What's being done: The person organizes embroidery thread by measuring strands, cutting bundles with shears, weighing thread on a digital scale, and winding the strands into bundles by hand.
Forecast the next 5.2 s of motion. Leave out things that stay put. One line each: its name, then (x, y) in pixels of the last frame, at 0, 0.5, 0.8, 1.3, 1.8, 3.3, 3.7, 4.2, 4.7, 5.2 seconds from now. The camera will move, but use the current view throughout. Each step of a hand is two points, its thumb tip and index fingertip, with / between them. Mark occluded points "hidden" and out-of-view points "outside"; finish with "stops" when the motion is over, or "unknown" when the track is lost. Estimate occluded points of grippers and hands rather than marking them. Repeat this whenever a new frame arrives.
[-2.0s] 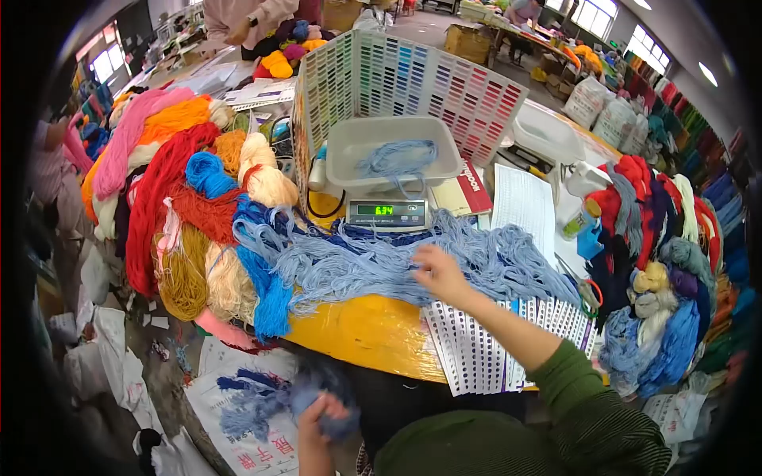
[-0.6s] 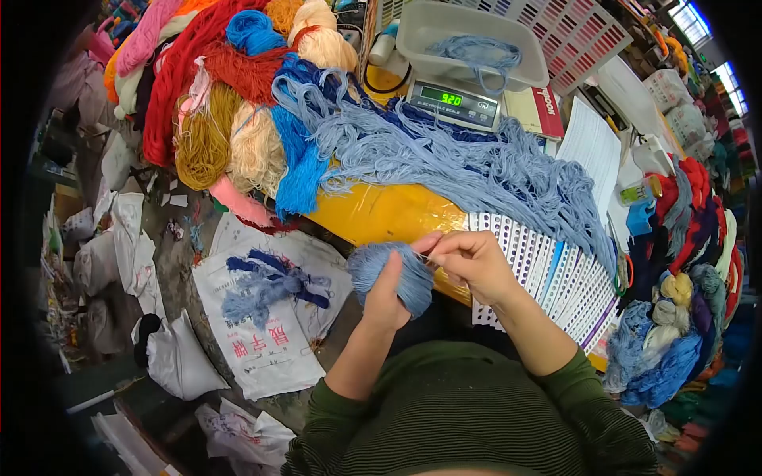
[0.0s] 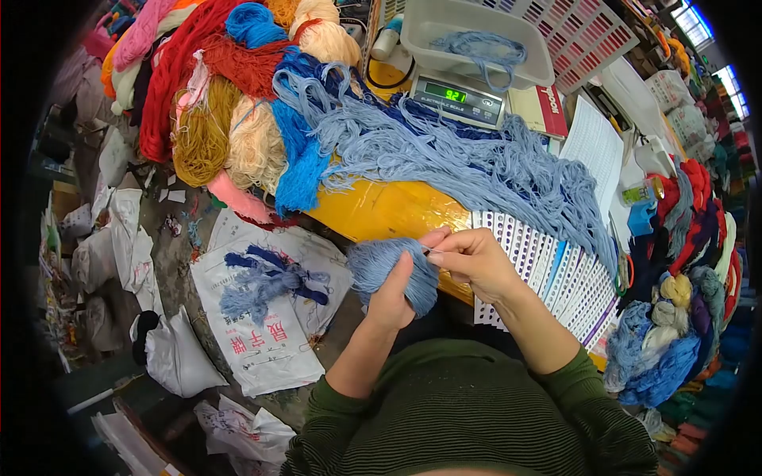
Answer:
large light blue thread skein: (392, 274) (342, 283) (317, 315) (335, 346) (382, 338) (387, 311) (298, 311) (256, 370) (300, 362) (322, 311)
small light blue thread bundle: (481, 50) (481, 50) (481, 48) (356, 261) (397, 296) hidden hidden hidden hidden hidden
small light blue thread bundle: hidden hidden hidden hidden hidden (431, 273) (457, 208) (466, 119) (494, 32) (477, 43)
left hand: (407, 251)/(440, 235) (319, 268)/(333, 277) (264, 326)/(270, 339) (324, 319)/(339, 339) (367, 312)/(379, 332) (392, 285)/(405, 290) (237, 329)/(239, 329) (237, 385)/(240, 387) (257, 365)/(260, 367) (318, 316)/(332, 307)
right hand: (437, 257)/(434, 258) (486, 173)/(485, 176) (485, 108)/(481, 108) (385, 261)/(358, 234) (431, 318)/(404, 263) (457, 292)/(450, 302) (571, 124)/(565, 126) outside outside (464, 193)/(467, 182)

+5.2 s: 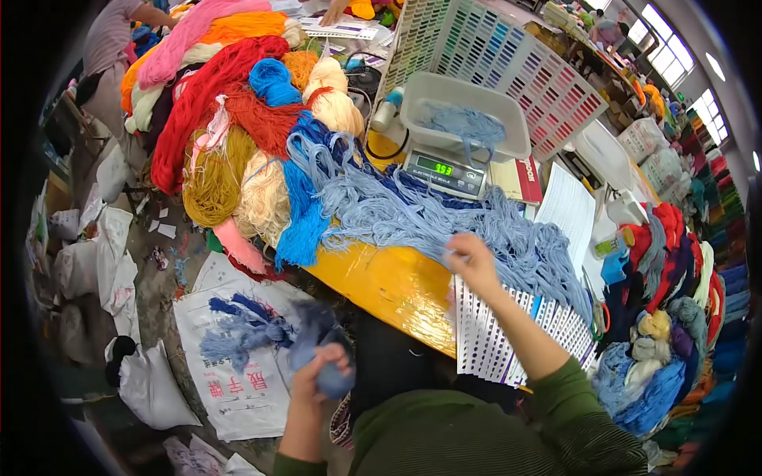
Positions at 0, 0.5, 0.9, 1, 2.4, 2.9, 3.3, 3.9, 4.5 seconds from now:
large light blue thread skein: (321, 355) (379, 329) (373, 327) (369, 331) (380, 330) (331, 342) (382, 388) (419, 379) (425, 366)
small light blue thread bundle: (463, 124) (463, 124) (463, 124) (463, 124) (451, 249) (434, 286) (407, 350) (447, 349) (461, 327)
left hand: (317, 359)/(331, 352) (392, 316)/(412, 305) (394, 310)/(406, 304) (384, 315)/(398, 312) (409, 307)/(411, 292) (318, 320)/(330, 329) (341, 349)/(356, 376) (393, 346)/(417, 367) (454, 352)/(466, 327)
right hand: (449, 257)/(452, 247) (410, 323)/(403, 320) (433, 298)/(424, 296) (457, 253)/(448, 246) (433, 310)/(430, 321) (415, 376)/(414, 380) (453, 320)/(455, 325) (466, 362)/(464, 350) (472, 356)/(464, 354)

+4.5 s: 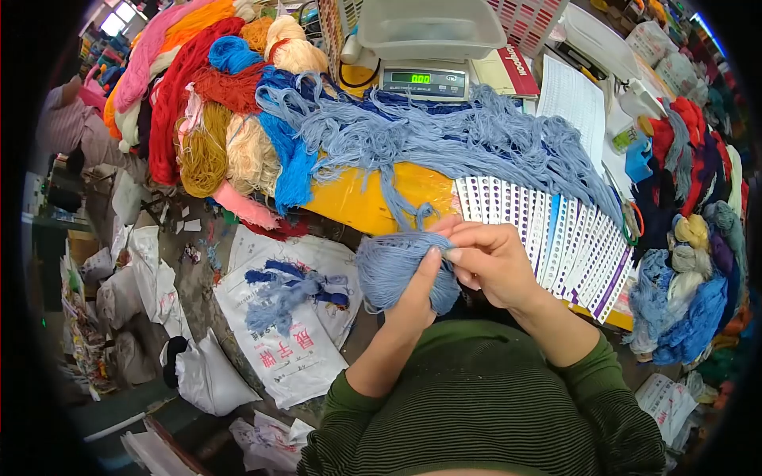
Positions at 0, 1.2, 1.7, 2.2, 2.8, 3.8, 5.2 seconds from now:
large light blue thread skein: (402, 271) (344, 276) (293, 339) (287, 384) (315, 285) (377, 236) (357, 236)
small light blue thread bundle: (399, 202) (355, 191) hidden hidden hidden hidden hidden
small light blue thread bundle: hidden (411, 233) (454, 142) (448, 18) (427, 30) stops
left hand: (427, 248)/(449, 222) (294, 247)/(297, 265) (238, 394)/(242, 389) (262, 373)/(264, 372) (305, 301)/(317, 303) (408, 219)/(418, 206) (348, 221)/(351, 225)
right hand: (453, 252)/(442, 250) (457, 200)/(452, 212) outside unknown

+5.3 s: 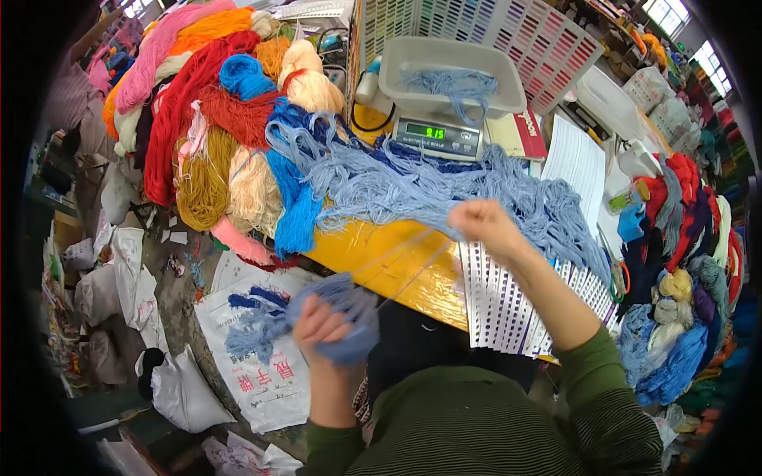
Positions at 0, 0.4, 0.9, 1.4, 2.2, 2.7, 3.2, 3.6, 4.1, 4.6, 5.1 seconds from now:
large light blue thread skein: (339, 319) (311, 357) (347, 368) (379, 358) (392, 345) (390, 342) (311, 338) (274, 385) (286, 416) (312, 343) (374, 313)
small light blue thread bundle: (450, 84) (451, 91) (346, 292) (360, 292) (375, 279) (371, 275) hidden hidden hidden hidden hidden
small light blue thread bundle: hidden hidden hidden hidden hidden hidden (434, 253) (465, 186) (471, 51) (444, 83) (444, 83)
left hand: (307, 312)/(305, 321) (265, 374)/(273, 380) (332, 342)/(345, 359) (353, 328)/(378, 338) (380, 333)/(423, 307) (409, 322)/(427, 301) (231, 356)/(232, 356) (233, 437)/(236, 434) (250, 408)/(257, 410) (280, 366)/(289, 371) (390, 293)/(409, 278)
right hand: (456, 216)/(456, 221) (426, 189)/(423, 191) (371, 331)/(335, 301) (422, 348)/(407, 296) (438, 325)/(430, 328) (428, 325)/(420, 327) (523, 166)/(520, 170) (568, 46)/(563, 49) outside (474, 129)/(475, 122) (419, 289)/(412, 286)

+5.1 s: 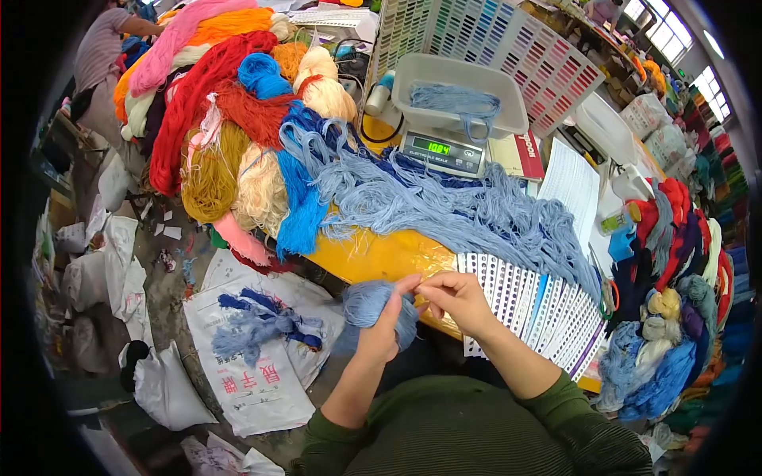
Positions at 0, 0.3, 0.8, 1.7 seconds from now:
large light blue thread skein: (379, 314) (381, 321) (383, 318) (372, 298)
small light blue thread bundle: (455, 102) (455, 102) (455, 102) (414, 190)
left hand: (395, 295)/(414, 282) (398, 303)/(421, 290) (398, 300)/(414, 292) (410, 275)/(415, 269)
right hand: (423, 292)/(417, 289) (416, 311)/(409, 309) (429, 293)/(419, 292) (430, 289)/(411, 271)

